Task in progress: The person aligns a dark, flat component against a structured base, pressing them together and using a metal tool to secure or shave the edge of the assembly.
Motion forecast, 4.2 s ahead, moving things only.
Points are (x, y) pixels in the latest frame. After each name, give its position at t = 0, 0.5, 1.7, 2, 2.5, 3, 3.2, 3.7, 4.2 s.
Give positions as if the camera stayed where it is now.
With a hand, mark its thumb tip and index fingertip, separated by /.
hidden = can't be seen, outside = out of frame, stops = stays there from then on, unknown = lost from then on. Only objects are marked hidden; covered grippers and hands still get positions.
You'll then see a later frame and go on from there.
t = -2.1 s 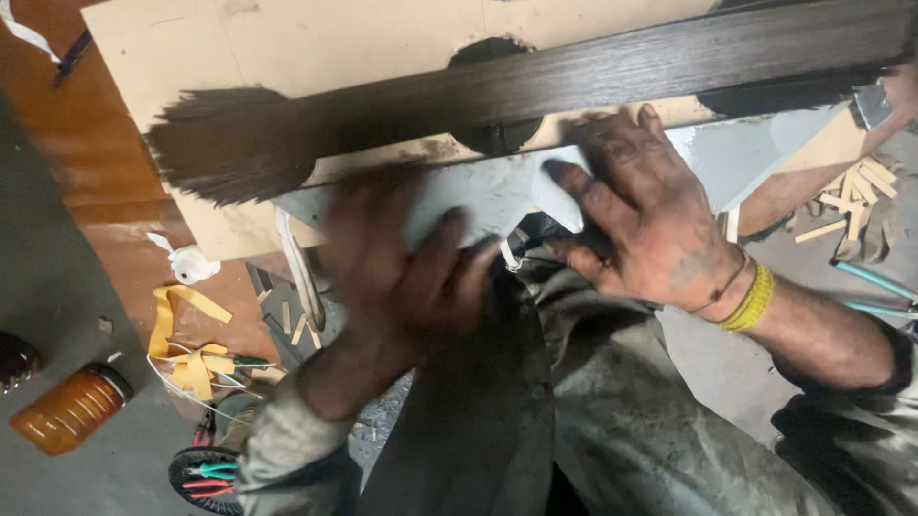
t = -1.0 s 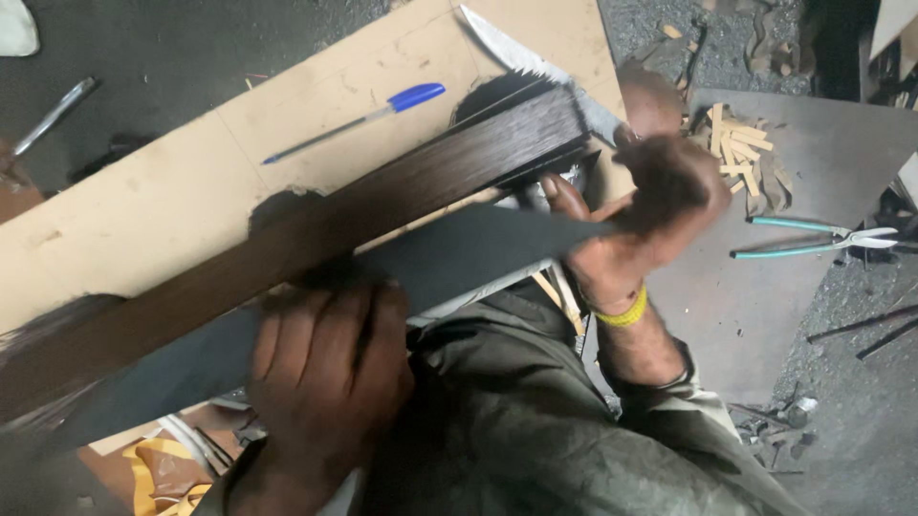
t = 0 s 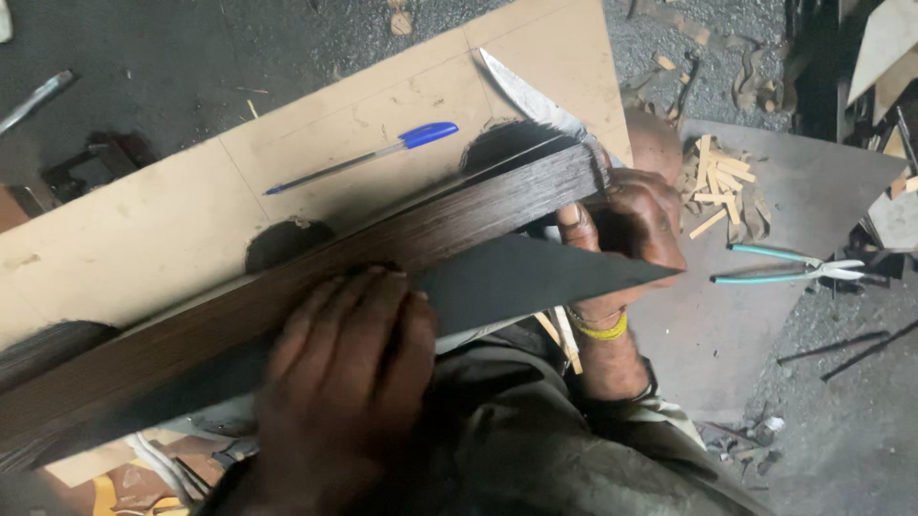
thin grey metal lamination strip: (323, 337) (361, 313) (398, 306) (369, 313) (358, 287) (287, 315) (361, 297) (369, 299) (355, 289)
left hand: (415, 339)/(415, 301) (463, 282)/(458, 263) (501, 269)/(498, 251) (443, 287)/(453, 245) (259, 338)/(247, 332) (251, 315)/(236, 333) (257, 334)/(238, 362) (246, 322)/(252, 339) (246, 370)/(237, 352)
right hand: (566, 206)/(598, 197) (573, 218)/(607, 212) (590, 224)/(614, 208) (643, 238)/(674, 220) (598, 208)/(592, 195) unknown

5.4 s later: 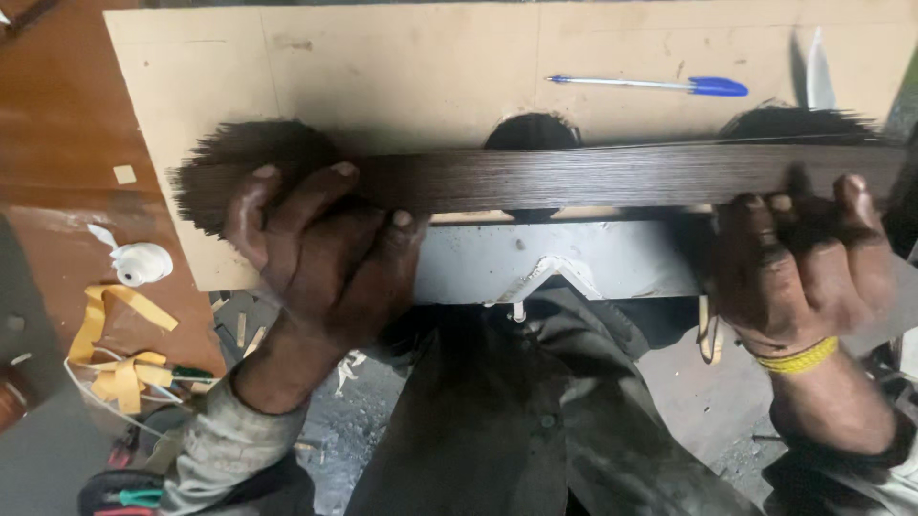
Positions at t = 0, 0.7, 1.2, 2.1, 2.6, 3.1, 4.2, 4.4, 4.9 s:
thin grey metal lamination strip: (538, 251) (538, 251) (558, 242) (437, 320) (388, 256) (364, 280) (269, 269) (250, 272) (273, 271)
left hand: (408, 226)/(397, 234) (526, 313)/(522, 240) (514, 296)/(519, 234) (319, 318)/(287, 306) (298, 246)/(149, 237) (301, 240)/(139, 235) (269, 249)/(144, 222) (271, 249)/(154, 222) (277, 246)/(143, 229)
right hand: (741, 218)/(746, 205) (577, 282)/(584, 236) (589, 280)/(578, 221) (566, 310)/(569, 270) (433, 247)/(423, 187) (434, 276)/(410, 243) (441, 262)/(428, 217) (421, 273)/(384, 215) (422, 261)/(383, 215)

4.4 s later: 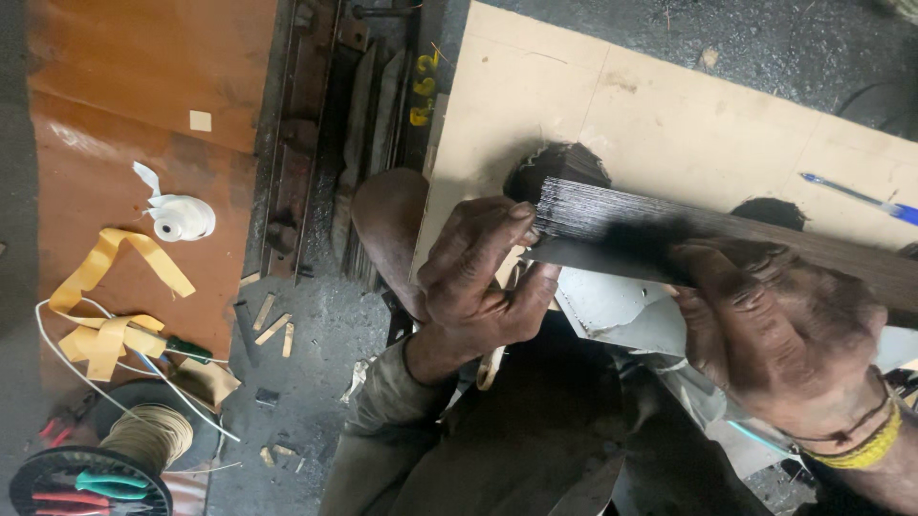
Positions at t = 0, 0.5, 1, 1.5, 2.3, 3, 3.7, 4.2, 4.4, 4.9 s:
thin grey metal lamination strip: (746, 287) (755, 289) (749, 295) (767, 298) (753, 292) (730, 296) (785, 297) (806, 293) (796, 291) (817, 298)
left hand: (549, 252)/(523, 207) (554, 251)/(517, 212) (521, 267)/(498, 223) (470, 276)/(472, 242) (544, 271)/(514, 248) (516, 267)/(480, 239) (540, 267)/(509, 239) (742, 289)/(768, 270) (738, 284)/(762, 268) (772, 288)/(774, 277)
right hand: (679, 303)/(692, 250) (674, 293)/(675, 247) (685, 291)/(705, 243) (792, 310)/(829, 301) (751, 312)/(800, 285) (710, 327)/(794, 294) (835, 359)/(917, 321) unknown

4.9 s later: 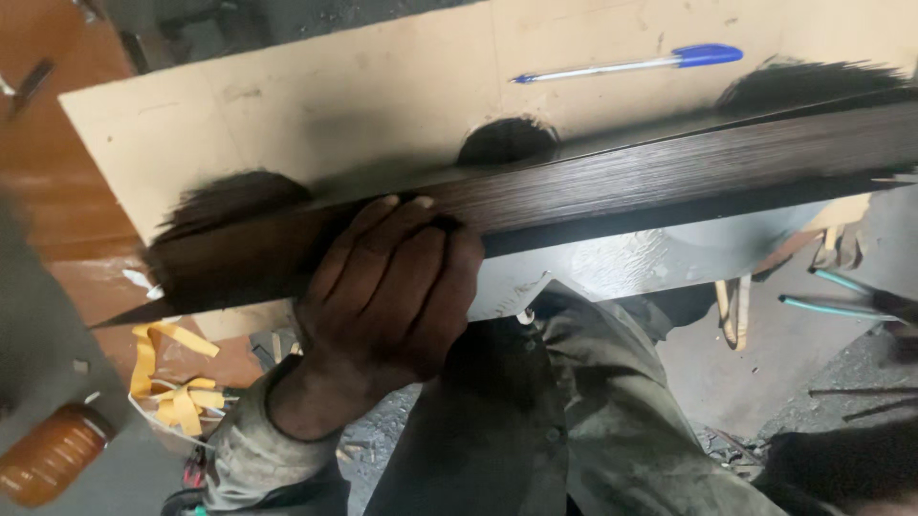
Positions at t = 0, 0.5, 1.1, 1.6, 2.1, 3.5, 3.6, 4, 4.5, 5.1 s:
thin grey metal lamination strip: (516, 241) (528, 252) (530, 250) (528, 239) (515, 222) (519, 239) (524, 232) hidden hidden hidden
thin grey metal lamination strip: hidden hidden hidden hidden hidden (539, 259) (539, 259) (539, 259) (538, 230) (522, 277)
left hand: (459, 246)/(462, 232) (465, 244)/(462, 244) (463, 245)/(465, 236) (475, 233)/(474, 225) (442, 243)/(441, 215) (321, 280)/(252, 264) (320, 277)/(261, 257) (344, 273)/(300, 273) (509, 311)/(481, 264) (506, 331)/(475, 275)
right hand: (789, 275)/(792, 233) (754, 274)/(742, 250) (762, 260)/(736, 239) (778, 270)/(760, 232) (747, 236)/(736, 210) (715, 241)/(708, 221) (712, 242)/(714, 221) (709, 247)/(736, 218) (568, 298)/(573, 235) (576, 332)/(581, 293)

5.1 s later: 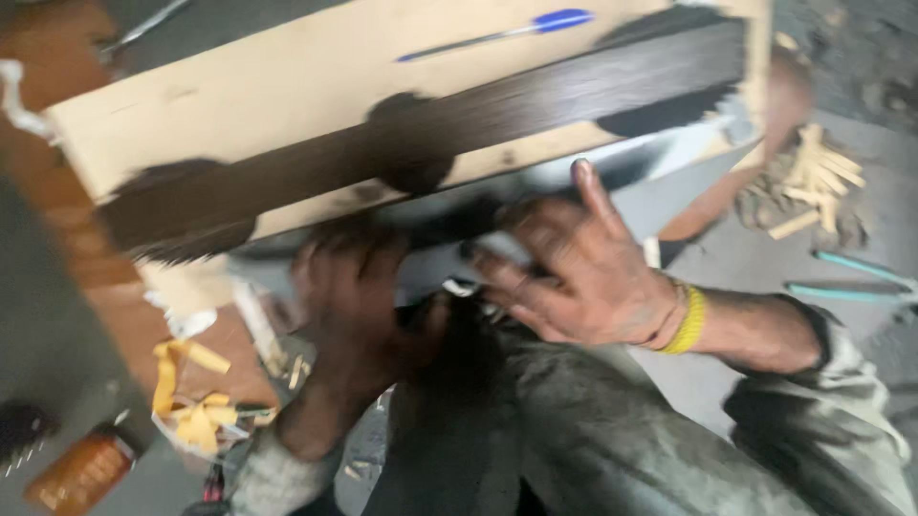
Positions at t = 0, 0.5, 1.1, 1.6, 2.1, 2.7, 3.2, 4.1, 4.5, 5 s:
thin grey metal lamination strip: (452, 244) (407, 242) (385, 219) (412, 191) (456, 194) (478, 192) (484, 190) (430, 185) (430, 189) (430, 204)
left hand: (440, 297)/(397, 239) (462, 259)/(475, 225) (499, 233)/(496, 205) (505, 189)/(508, 162) (576, 169)/(565, 155) (592, 160)/(582, 145) (607, 159)/(594, 141) (314, 209)/(308, 199) (325, 174)/(314, 169) (333, 178)/(322, 216)
right hand: (497, 286)/(487, 241) (663, 204)/(727, 180) (664, 144)/(698, 136) (666, 162)/(696, 157) (686, 160)/(704, 145) (682, 161)/(706, 148) (678, 156)/(698, 147) (703, 144)/(701, 114) (706, 144)/(699, 117) (696, 137)/(695, 112)

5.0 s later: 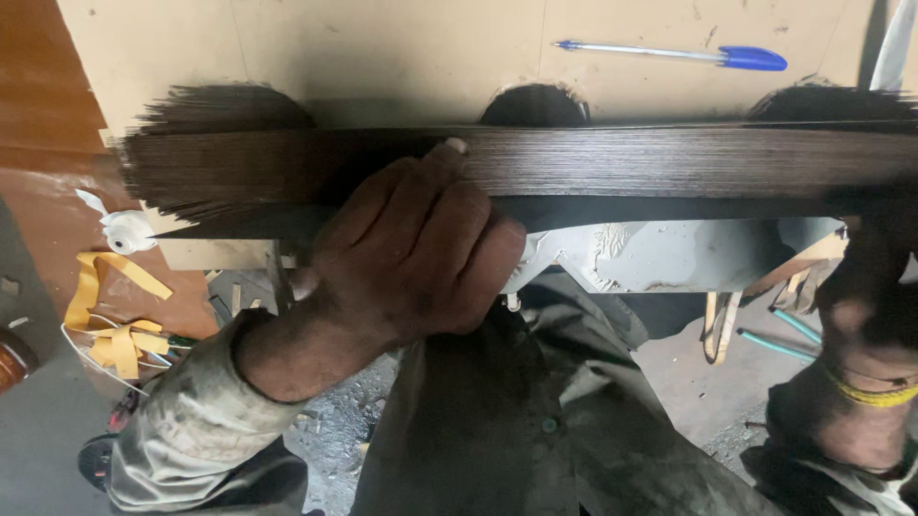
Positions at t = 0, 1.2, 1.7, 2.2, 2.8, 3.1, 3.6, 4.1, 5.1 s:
thin grey metal lamination strip: hidden hidden (540, 259) (540, 259) (551, 235) (555, 237) (522, 271) (435, 225) (358, 249)
left hand: (500, 189)/(468, 229) (470, 241)/(475, 232) (420, 240)/(437, 234) (407, 210)/(358, 190) (509, 298)/(505, 203) (510, 307)/(516, 226) (337, 298)/(319, 279) (259, 252)/(123, 242) (267, 238)/(160, 212)
right hand: (852, 211)/(854, 182) (860, 210)/(851, 199) (797, 220)/(826, 216) (600, 300)/(624, 264) (570, 292)/(588, 224) (579, 280)/(583, 236) (636, 301)/(673, 246) (444, 243)/(418, 198) (414, 255)/(378, 206)

